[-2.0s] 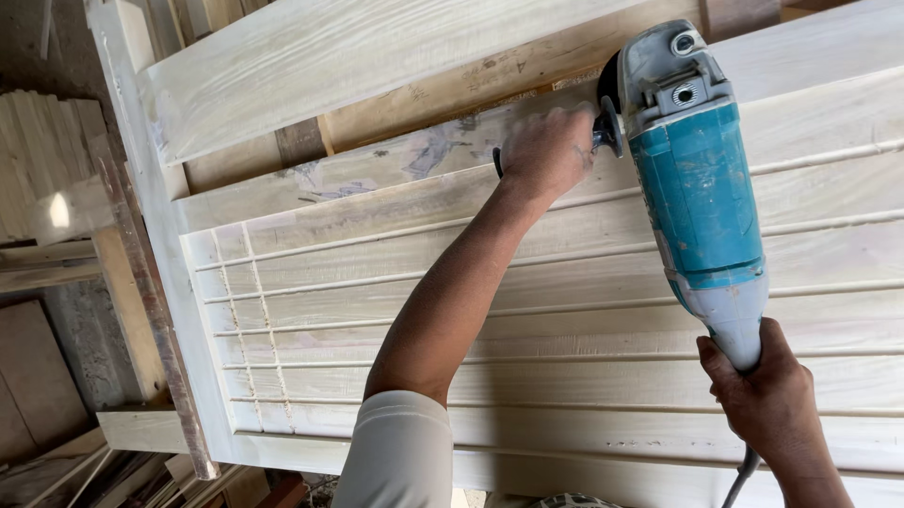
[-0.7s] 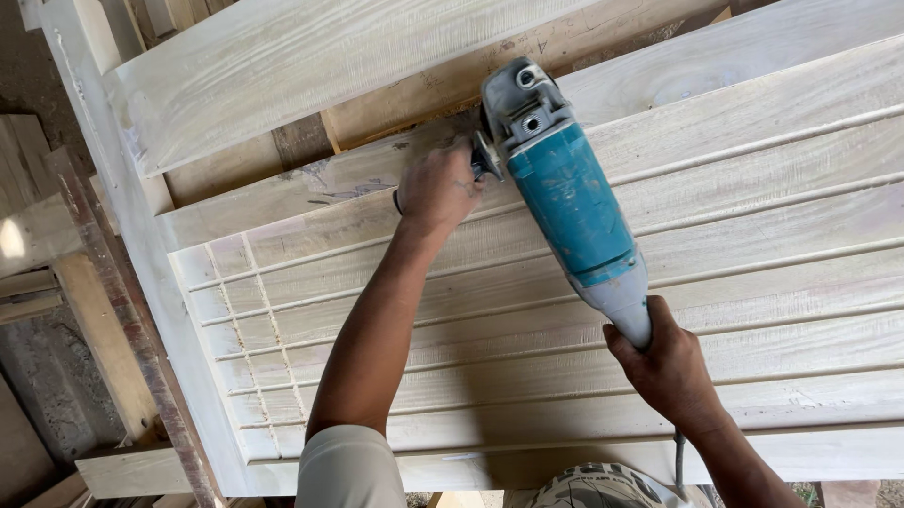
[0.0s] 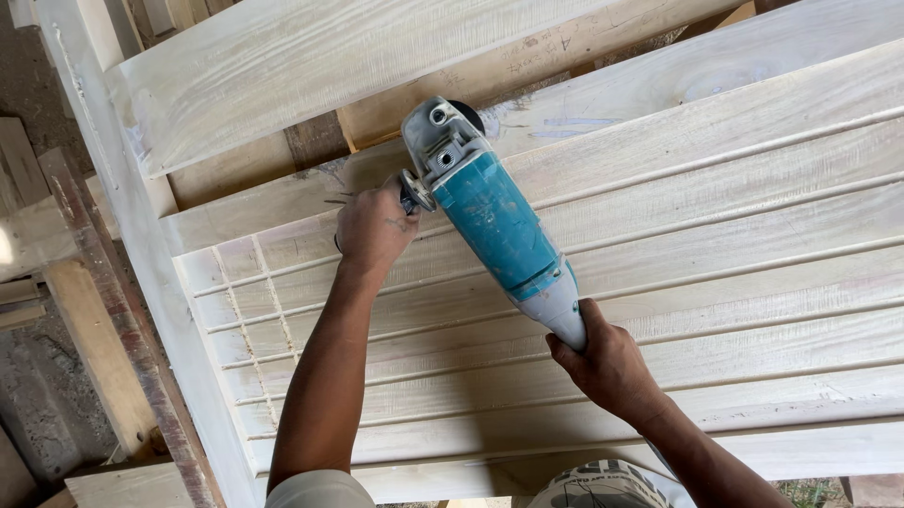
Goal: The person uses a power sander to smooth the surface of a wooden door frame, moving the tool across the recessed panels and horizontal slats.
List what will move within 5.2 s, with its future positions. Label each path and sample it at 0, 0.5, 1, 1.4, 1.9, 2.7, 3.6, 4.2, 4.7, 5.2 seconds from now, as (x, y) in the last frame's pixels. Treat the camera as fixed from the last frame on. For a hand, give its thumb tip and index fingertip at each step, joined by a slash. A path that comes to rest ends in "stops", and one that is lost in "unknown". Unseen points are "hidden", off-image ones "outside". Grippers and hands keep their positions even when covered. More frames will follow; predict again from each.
teal and gray power sander: (494, 220) (642, 191) (628, 200) (497, 223) (590, 230) (772, 195) (560, 225) (752, 201) (723, 194) (575, 219)
left hand: (420, 210)/(409, 191) (549, 162)/(533, 145) (535, 165)/(521, 150) (420, 210)/(409, 192) (508, 205)/(495, 184) (660, 135)/(654, 128) (480, 205)/(468, 188) (650, 167)/(638, 143) (613, 137)/(608, 136) (471, 192)/(466, 193)
right hand: (555, 340)/(573, 321) (666, 326)/(690, 322) (638, 334)/(658, 331) (546, 347)/(567, 331) (628, 360)/(651, 344) (756, 339)/(771, 338) (610, 352)/(629, 333) (760, 344)/(783, 336) unknown

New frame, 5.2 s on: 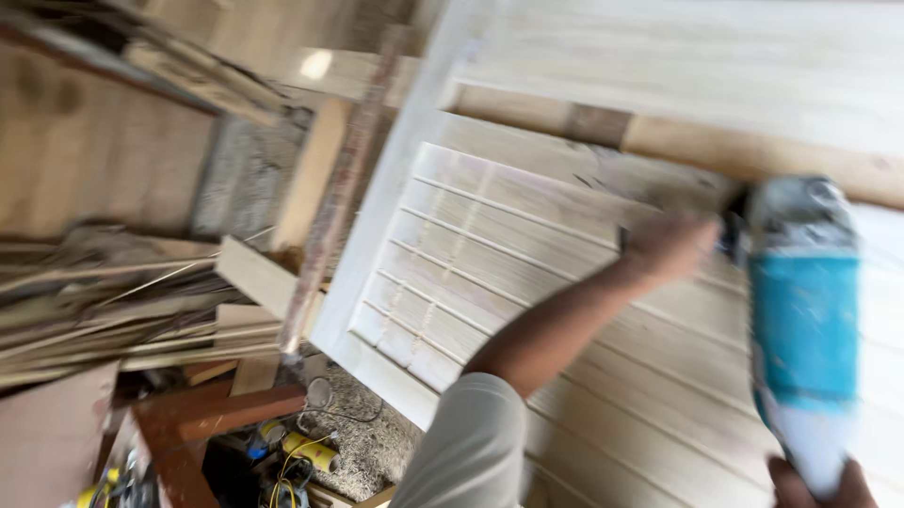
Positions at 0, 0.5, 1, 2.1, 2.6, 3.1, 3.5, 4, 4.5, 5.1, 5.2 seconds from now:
teal and gray power sander: (805, 329) (646, 257) (695, 283) (673, 258) (787, 298) outside (827, 327) (584, 241) (592, 262) (717, 323) (757, 330)
left hand: (709, 242)/(703, 240) (581, 218)/(574, 201) (624, 230)/(623, 212) (607, 214)/(601, 197) (705, 233)/(700, 214) (861, 277)/(865, 259) (727, 255)/(727, 237) (529, 206)/(525, 191) (545, 216)/(542, 201) (667, 252)/(668, 229) (701, 259)/(704, 235)
right hand: (774, 448)/(794, 450) (645, 381)/(675, 370) (687, 412)/(717, 409) (655, 385)/(690, 381) (750, 432)/(772, 445) outside (785, 465)/(798, 472) (568, 352)/(592, 351) (572, 371)/(594, 374) (669, 443)/(699, 450) (695, 453)/(724, 465)

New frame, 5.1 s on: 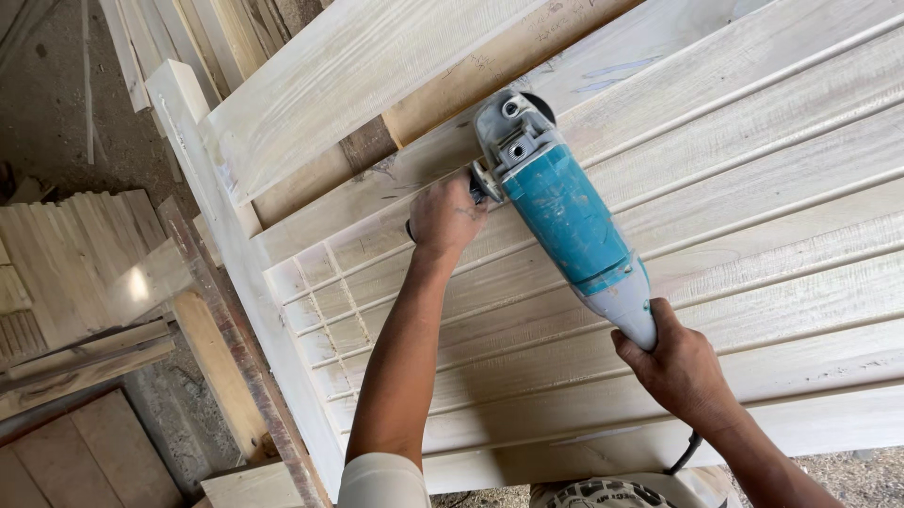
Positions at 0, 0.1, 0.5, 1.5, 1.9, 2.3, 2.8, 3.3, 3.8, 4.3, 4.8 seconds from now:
teal and gray power sander: (565, 214) (593, 195) (648, 172) (375, 272) (405, 252) (432, 236) (379, 261) (453, 219) (396, 244) (401, 237) (502, 192)
left hand: (489, 195)/(473, 178) (513, 179)/(498, 160) (557, 143)/(544, 126) (330, 270)/(319, 263) (350, 246)/(339, 236) (371, 226)/(360, 214) (331, 260)/(320, 250) (387, 212)/(375, 198) (340, 237)/(330, 226) (349, 232)/(337, 223) (434, 180)/(421, 170)
right hand: (616, 336)/(643, 318) (639, 325)/(668, 312) (673, 312)/(701, 301) (427, 363)/(443, 338) (457, 347)/(475, 329) (473, 339)/(500, 322) (434, 350)/(453, 334) (495, 330)/(522, 314) (439, 341)/(462, 322) (452, 332)/(471, 316) (552, 308)/(575, 290)

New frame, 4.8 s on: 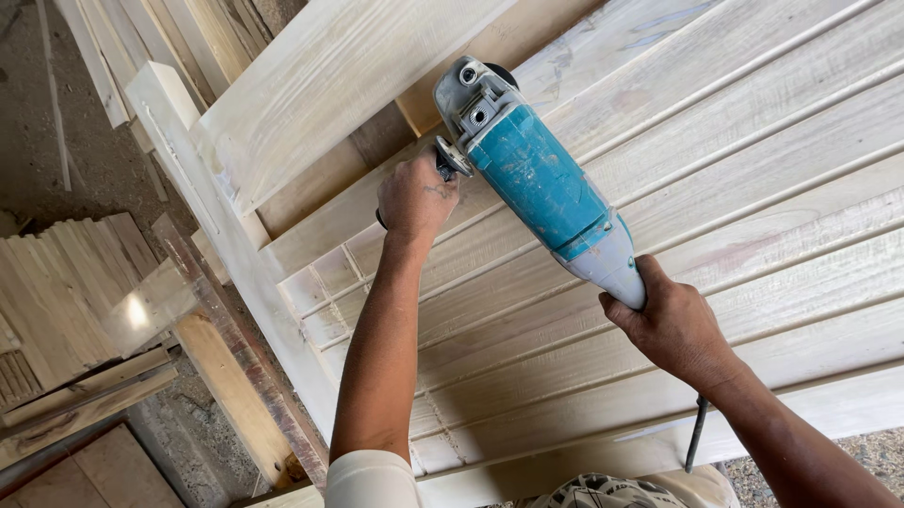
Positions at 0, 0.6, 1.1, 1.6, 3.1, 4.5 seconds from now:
teal and gray power sander: (537, 181) (696, 86) (543, 178) (563, 183) (450, 245) (368, 295)
left hand: (458, 174)/(443, 165) (580, 83)/(568, 61) (463, 174)/(447, 163) (481, 174)/(468, 161) (380, 251)/(367, 241) (312, 311)/(307, 303)
right hand: (605, 301)/(626, 279) (735, 246)/(766, 246) (604, 303)/(619, 277) (631, 310)/(651, 289) (515, 346)/(533, 327) (440, 367)/(459, 354)

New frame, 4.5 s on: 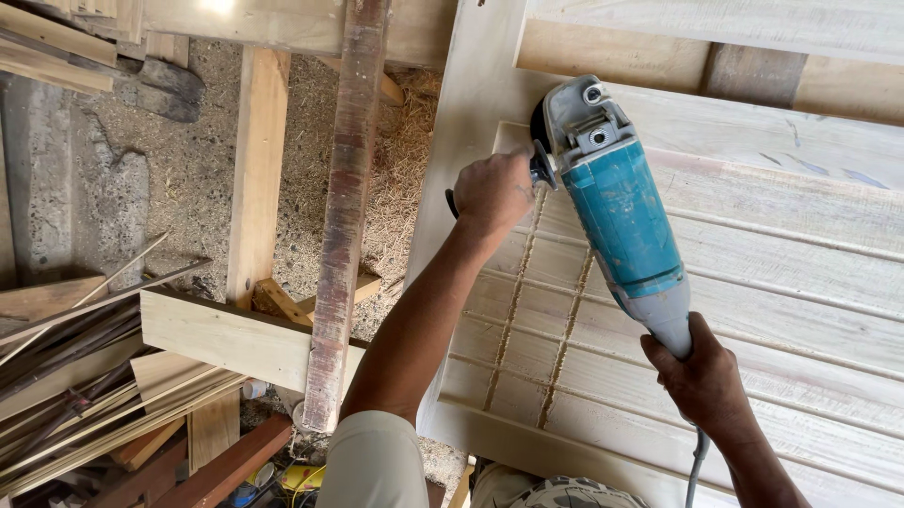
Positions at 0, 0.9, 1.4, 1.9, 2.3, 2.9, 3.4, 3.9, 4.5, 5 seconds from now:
teal and gray power sander: (623, 217) (807, 277) (646, 221) (598, 200) (647, 220) (595, 179) (738, 237) (680, 215) (681, 213) (799, 241)
left hand: (523, 180)/(521, 167) (711, 188)/(708, 189) (547, 176)/(546, 167) (501, 170)/(499, 155) (547, 176)/(548, 164) (513, 150)/(509, 129) (652, 179)/(646, 160) (591, 164)/(595, 139) (598, 165)/(595, 143) (712, 178)/(712, 157)
right hand: (646, 340)/(664, 339) (768, 403)/(776, 407) (655, 347)/(669, 345) (621, 326)/(642, 321) (656, 346)/(675, 344) (618, 309)/(638, 305) (718, 364)/(728, 367) (671, 344)/(686, 336) (677, 343)/(695, 340) (762, 373)/(778, 374)

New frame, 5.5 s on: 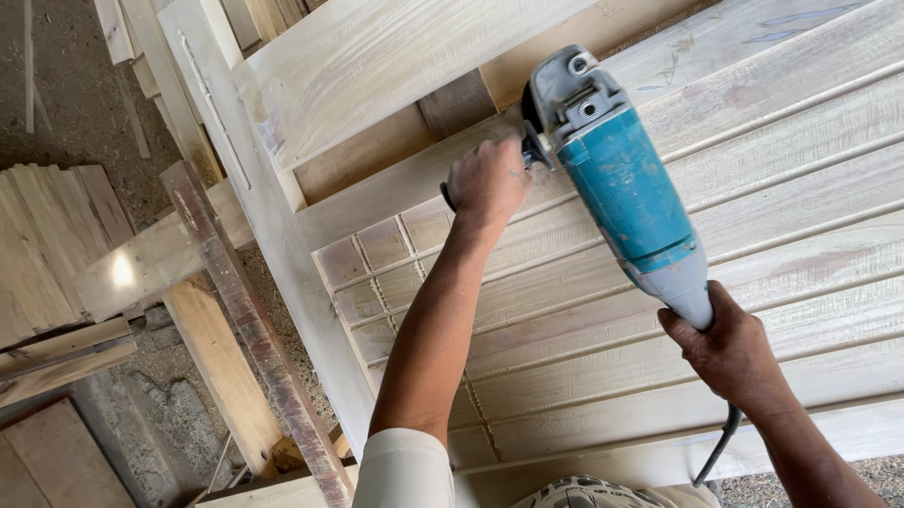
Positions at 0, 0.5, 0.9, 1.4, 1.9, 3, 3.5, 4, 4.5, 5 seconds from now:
teal and gray power sander: (627, 188) (612, 183) (449, 237) (489, 222) (575, 193) (616, 193) (442, 263) (520, 244) (618, 209) (738, 172)
left hand: (526, 170)/(517, 155) (508, 162)/(504, 150) (380, 239)/(370, 223) (417, 221)/(402, 208) (484, 193)/(471, 175) (521, 172)/(505, 164) (381, 263)/(367, 247) (445, 233)/(431, 217) (534, 190)/(519, 174) (636, 124)/(612, 134)
right hand: (662, 315)/(684, 307) (647, 312)/(661, 303) (515, 339)/(532, 319) (557, 327)/(575, 308) (630, 312)/(655, 303) (659, 322)/(666, 302) (512, 362)/(530, 337) (576, 361)/(594, 342) (669, 339)/(688, 319) (751, 318)/(774, 307)

